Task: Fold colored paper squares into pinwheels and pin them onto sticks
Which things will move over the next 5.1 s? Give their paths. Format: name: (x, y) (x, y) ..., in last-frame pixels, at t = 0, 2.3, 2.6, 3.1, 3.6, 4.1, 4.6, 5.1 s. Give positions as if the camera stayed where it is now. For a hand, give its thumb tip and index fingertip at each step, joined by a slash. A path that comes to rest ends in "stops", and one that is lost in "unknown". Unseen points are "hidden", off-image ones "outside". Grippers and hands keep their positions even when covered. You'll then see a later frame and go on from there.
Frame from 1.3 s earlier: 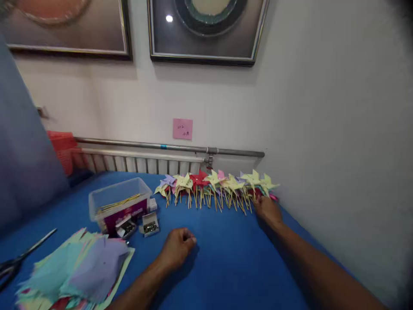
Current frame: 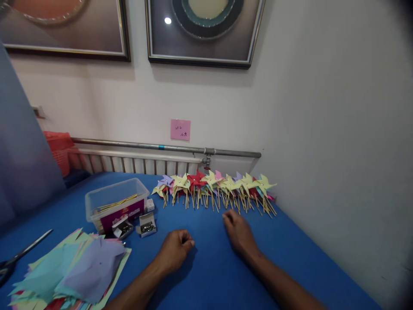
purple paper square: (96, 268) (96, 268) (96, 268) (97, 267) (102, 267) (101, 268) (104, 265) (114, 244)
left hand: (193, 241)/(191, 246) outside (75, 301)/(77, 289) (70, 279)/(69, 279) (83, 274)/(80, 272) (75, 282)/(74, 281) (77, 284)/(78, 276) (100, 263)/(100, 265)
right hand: (225, 214)/(224, 219) (191, 235)/(194, 248) stops

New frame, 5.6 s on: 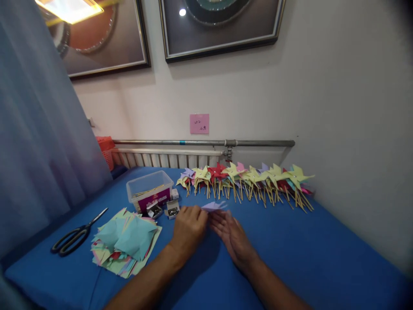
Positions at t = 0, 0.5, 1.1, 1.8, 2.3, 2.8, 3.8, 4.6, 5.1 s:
purple paper square: (214, 207) (227, 213) (215, 221) (217, 222) (218, 224) (219, 223) (216, 221) stops
left hand: (202, 214)/(202, 221) (210, 215)/(209, 210) (209, 212)/(204, 215) (207, 215)/(207, 216) (205, 219)/(214, 219) (207, 223)/(218, 220) (211, 215)/(208, 219) (212, 214)/(206, 221) (211, 212)/(206, 221)
right hand: (227, 210)/(212, 209) (228, 210)/(225, 206) (217, 215)/(213, 216) (216, 216)/(213, 218) (218, 214)/(213, 219) (217, 217)/(215, 216) stops

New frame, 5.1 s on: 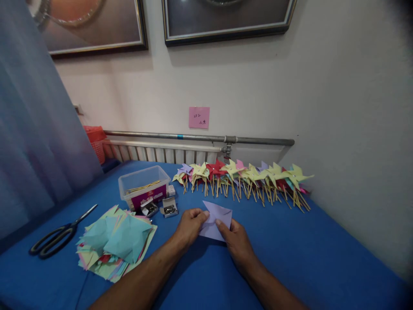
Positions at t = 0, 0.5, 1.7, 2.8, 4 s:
left hand: (211, 211)/(205, 221) (212, 214)/(209, 220) (214, 218)/(208, 222) stops
right hand: (215, 218)/(212, 218) (218, 216)/(214, 215) (214, 219)/(210, 219) (226, 211)/(216, 215) (217, 217)/(213, 220)

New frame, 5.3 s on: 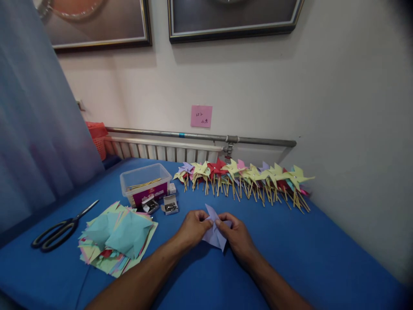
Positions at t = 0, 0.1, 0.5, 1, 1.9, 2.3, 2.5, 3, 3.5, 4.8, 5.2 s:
purple paper square: (215, 228) (215, 228) (215, 228) (215, 227) (209, 219) (207, 219) (208, 221) (211, 224) (211, 226) (214, 228) (214, 230)
left hand: (213, 221)/(208, 223) (213, 220)/(208, 223) (216, 219)/(208, 224) (216, 217)/(209, 222) (208, 216)/(204, 215) (207, 215)/(202, 215) (209, 217)/(204, 217) (213, 220)/(207, 220) (213, 221)/(207, 221) (218, 225)/(216, 223) (218, 226)/(218, 222)
right hand: (215, 219)/(215, 222) (215, 219)/(215, 222) (214, 218)/(216, 223) (215, 217)/(214, 223) (220, 217)/(218, 204) (217, 222)/(213, 220) (217, 221)/(214, 226) (216, 220)/(218, 227) (216, 224)/(218, 232) (218, 222)/(219, 205) (217, 221)/(218, 205)

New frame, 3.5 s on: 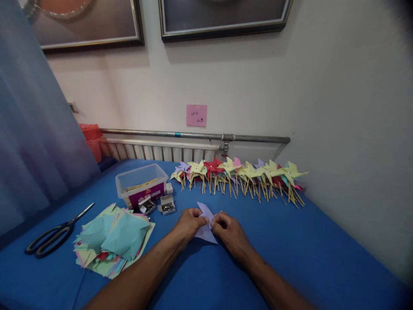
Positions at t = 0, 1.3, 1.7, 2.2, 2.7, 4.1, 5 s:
purple paper square: (207, 224) (211, 226) (210, 228) (200, 213) (202, 213) stops
left hand: (209, 219)/(203, 220) (214, 223)/(212, 221) (214, 224)/(214, 220) (202, 209)/(199, 209) (206, 212)/(204, 212) (207, 214)/(207, 213) (208, 214)/(208, 212)
right hand: (212, 222)/(214, 229) (214, 220)/(216, 203) (213, 219)/(215, 203) (207, 231)/(202, 225) (210, 223)/(207, 224) (211, 220)/(212, 228) (211, 220)/(211, 227)

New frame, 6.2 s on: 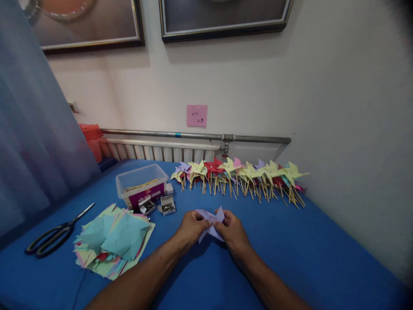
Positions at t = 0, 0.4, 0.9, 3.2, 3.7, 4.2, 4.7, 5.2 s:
left hand: (216, 222)/(213, 222) (216, 222)/(212, 223) (206, 213)/(202, 215) unknown

